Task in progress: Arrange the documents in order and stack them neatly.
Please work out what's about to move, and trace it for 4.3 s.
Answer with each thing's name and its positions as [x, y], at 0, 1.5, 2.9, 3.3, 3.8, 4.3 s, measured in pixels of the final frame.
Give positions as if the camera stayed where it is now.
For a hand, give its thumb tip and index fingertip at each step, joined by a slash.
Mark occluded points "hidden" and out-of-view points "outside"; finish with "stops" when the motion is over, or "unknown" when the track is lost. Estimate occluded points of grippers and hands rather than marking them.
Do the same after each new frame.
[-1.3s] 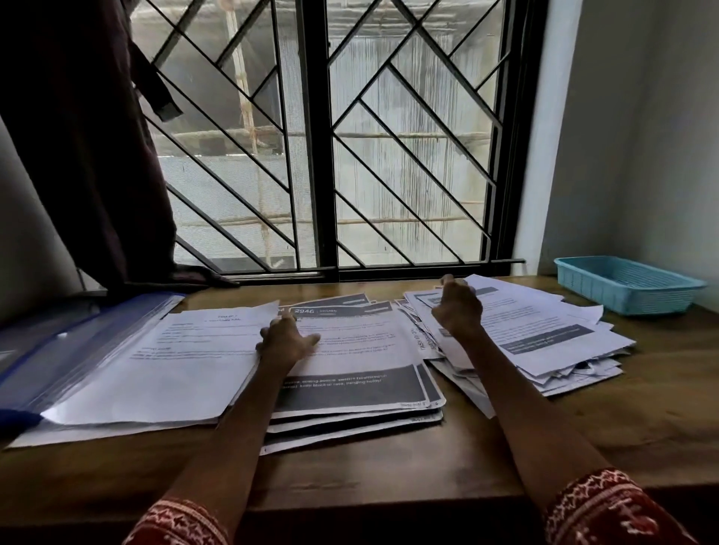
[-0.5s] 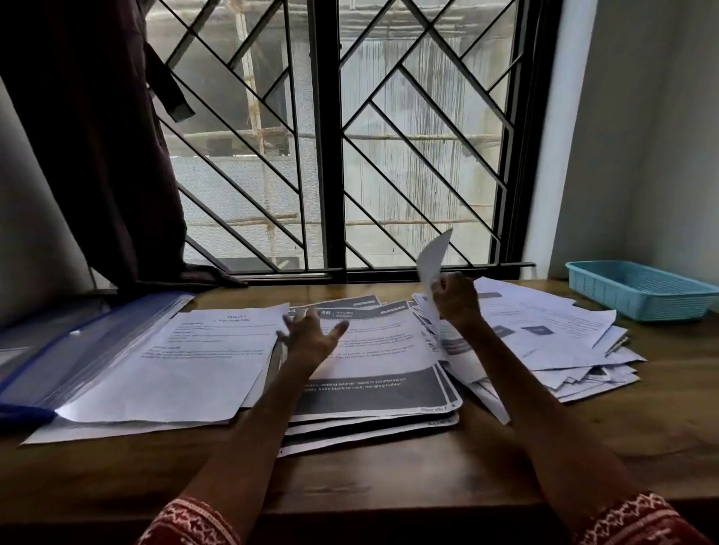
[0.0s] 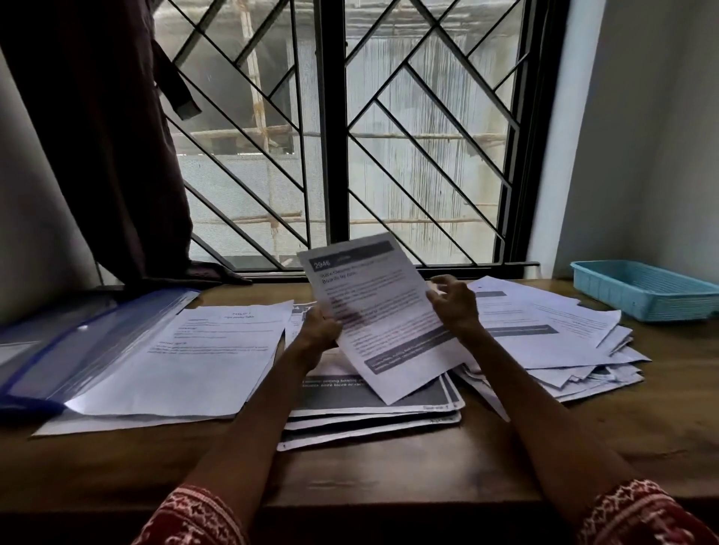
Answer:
printed sheet with grey bands, numbered 2946: [382, 317] [404, 308] [366, 332] stops
left hand: [346, 329]/[356, 307] [309, 321]/[306, 312] [322, 336]/[320, 321] [321, 336]/[319, 321] stops
right hand: [425, 290]/[431, 280] [444, 294]/[449, 292] [433, 329]/[449, 323] [433, 322]/[446, 326] [449, 297]/[460, 277] [430, 318]/[451, 303]

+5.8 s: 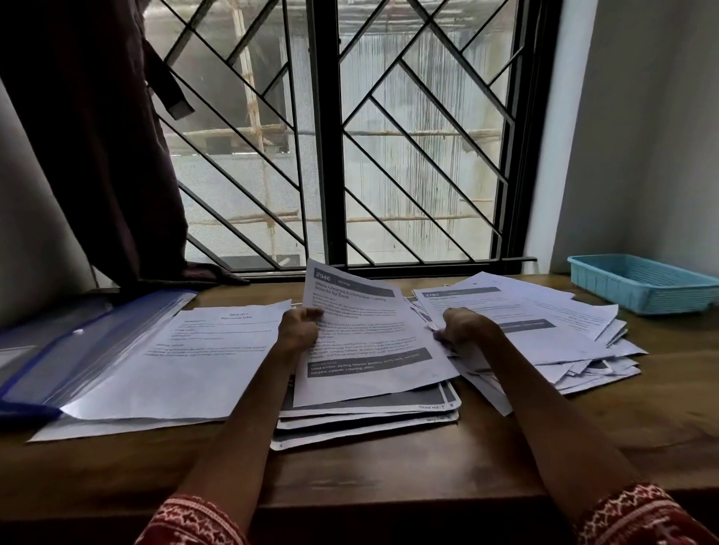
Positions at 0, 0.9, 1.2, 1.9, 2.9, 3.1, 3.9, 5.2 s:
printed sheet with grey bands, numbered 2946: [365, 335] [366, 335] [368, 334] [334, 373] [308, 380] [304, 382] [303, 384] hidden
printed sheet with grey bands, numbered 2782: [500, 317] [500, 320] [461, 321] [365, 318] [369, 341] [367, 338] [365, 339] [304, 390]
printed sheet with grey bands, numbered 2917: hidden hidden [512, 324] [512, 324] [512, 324] [512, 322] [420, 314] [340, 323]
left hand: [311, 333]/[322, 314] [313, 334]/[325, 313] [313, 333]/[323, 311] [324, 322]/[318, 311] [325, 331]/[310, 310] [322, 330]/[311, 309] [324, 322]/[325, 313] [276, 309]/[272, 288]
right hand: [436, 328]/[448, 322] [448, 316]/[454, 303] [440, 293]/[448, 290] [354, 311]/[358, 296] [434, 329]/[447, 321] [446, 309]/[452, 307] [406, 286]/[410, 290] [442, 316]/[448, 315]

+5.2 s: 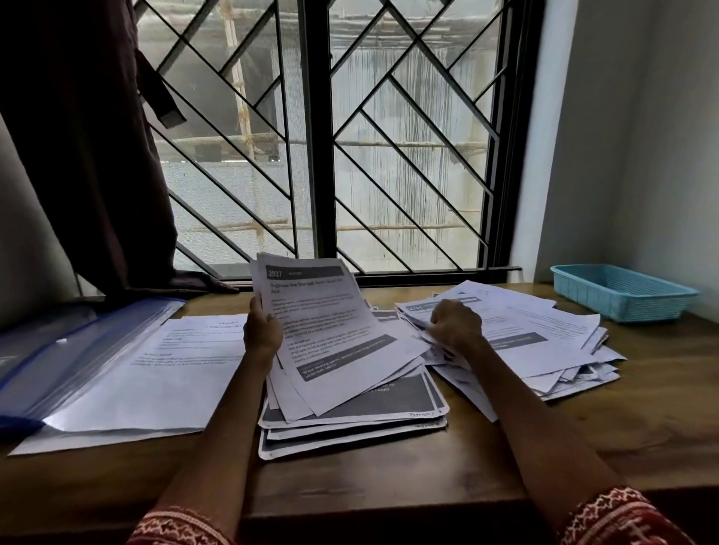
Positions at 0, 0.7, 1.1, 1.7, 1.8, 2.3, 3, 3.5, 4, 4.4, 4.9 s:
printed sheet with grey bands, numbered 2721: [497, 329] [379, 367] [344, 332] [348, 353] [347, 353] [346, 353] [332, 376] [325, 379] [316, 368] [293, 342] [193, 357]
white sheet of dense text: [567, 329] [567, 329] [567, 329] [567, 329] [567, 329] [523, 336] [376, 340] [379, 335] [349, 324] [298, 266] [145, 282]
left hand: [267, 317]/[263, 297] [303, 302]/[304, 329] [296, 317]/[282, 299] [297, 334]/[290, 325] [294, 340]/[289, 325] [294, 341]/[285, 320] [284, 324]/[279, 318] [285, 302]/[278, 312] [271, 322]/[265, 314] [227, 320]/[208, 310] [102, 336]/[96, 318]
right hand: [431, 324]/[437, 323] [334, 340]/[329, 334] [414, 303]/[408, 296] [421, 335]/[445, 321] [422, 336]/[444, 323] [445, 298]/[444, 281] [380, 345]/[396, 335] [334, 369]/[340, 342] [377, 350]/[404, 310] [373, 301]/[408, 292] [325, 280]/[322, 278]

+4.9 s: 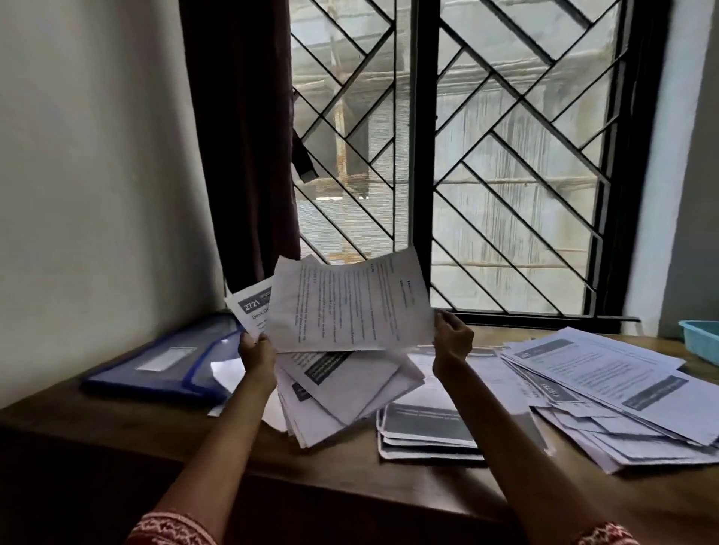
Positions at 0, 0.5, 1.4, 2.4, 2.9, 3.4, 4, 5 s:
printed sheet with grey bands, numbered 2721: [320, 365] [288, 368] [210, 353] [156, 371] stops
white sheet of dense text: [351, 303] [316, 318] [238, 298] [289, 374] [316, 373] stops
left hand: [264, 340]/[259, 326] [246, 336]/[246, 326] [144, 330]/[134, 319] [245, 335]/[250, 329] [293, 359]/[274, 346] [287, 357]/[262, 348] [284, 356]/[262, 346] [271, 362]/[244, 362]
right hand: [433, 313]/[429, 311] [301, 361]/[317, 318] [289, 304]/[278, 294] [352, 368]/[332, 374] [351, 372]/[360, 354] [349, 373]/[356, 373] [350, 361]/[357, 347] [346, 366]/[353, 368]

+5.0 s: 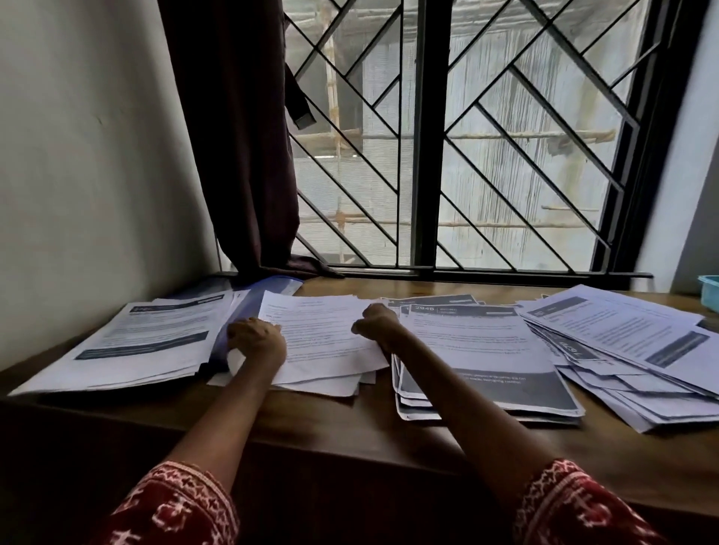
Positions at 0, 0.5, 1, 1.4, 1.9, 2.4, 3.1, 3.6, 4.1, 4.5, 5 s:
printed sheet with grey bands, numbered 2657: [624, 333] [624, 333] [624, 333] [646, 346] [644, 346] [502, 319] [474, 293] [476, 284] [326, 268] [203, 313] [146, 339]
left hand: [273, 325]/[243, 326] [290, 316]/[283, 309] [456, 305]/[454, 303] [470, 328]/[466, 328] [472, 328]/[464, 322] [493, 308]/[495, 300] [446, 291]/[446, 288] [436, 296]/[422, 286] [268, 292]/[258, 283] [139, 333]/[127, 326] [232, 312]/[221, 300]
right hand: [353, 328]/[360, 329] [418, 289]/[416, 277] [561, 342]/[555, 339] [563, 320]/[556, 311] [563, 312]/[558, 306] [512, 278]/[505, 282] [540, 289]/[539, 285] [529, 294]/[536, 282] [374, 275]/[374, 259] [250, 309]/[252, 299] [362, 278]/[358, 267]

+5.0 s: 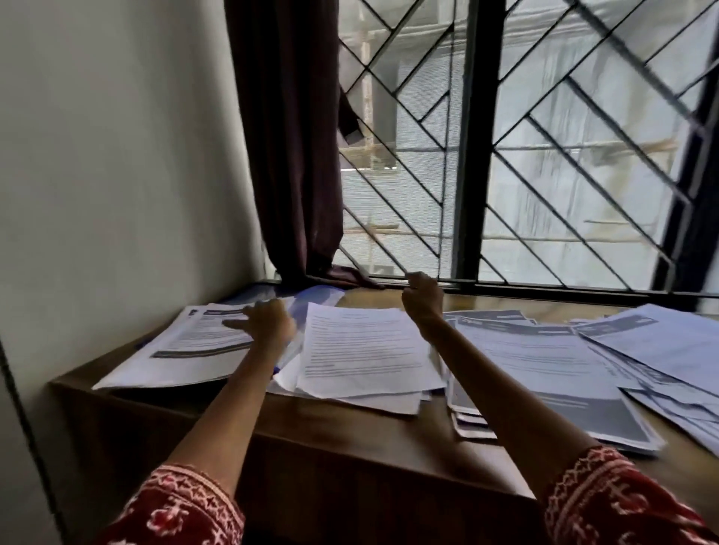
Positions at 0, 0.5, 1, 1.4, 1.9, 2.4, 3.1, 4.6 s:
printed sheet with grey bands, numbered 2657: [202, 343] [293, 308] stops
sheet with wide dark footer, numbered 1492: [668, 351] [668, 351] outside [581, 322] [555, 306] [525, 360] [515, 367] [516, 366]
white sheet with heading and text: hidden hidden outside outside outside outside outside [592, 296]
left hand: [280, 320]/[269, 308] [516, 327]/[515, 324] [544, 336]/[535, 342] [553, 332]/[555, 320] [516, 309]/[503, 303] [463, 330]/[450, 324] [555, 335]/[506, 323] [515, 336]/[518, 310]
right hand: [407, 290]/[402, 280] [621, 352]/[627, 344] [635, 322]/[627, 317] [606, 294]/[602, 301] [611, 312]/[597, 312] [609, 327]/[611, 314] [604, 347]/[618, 337] [641, 311]/[624, 287]

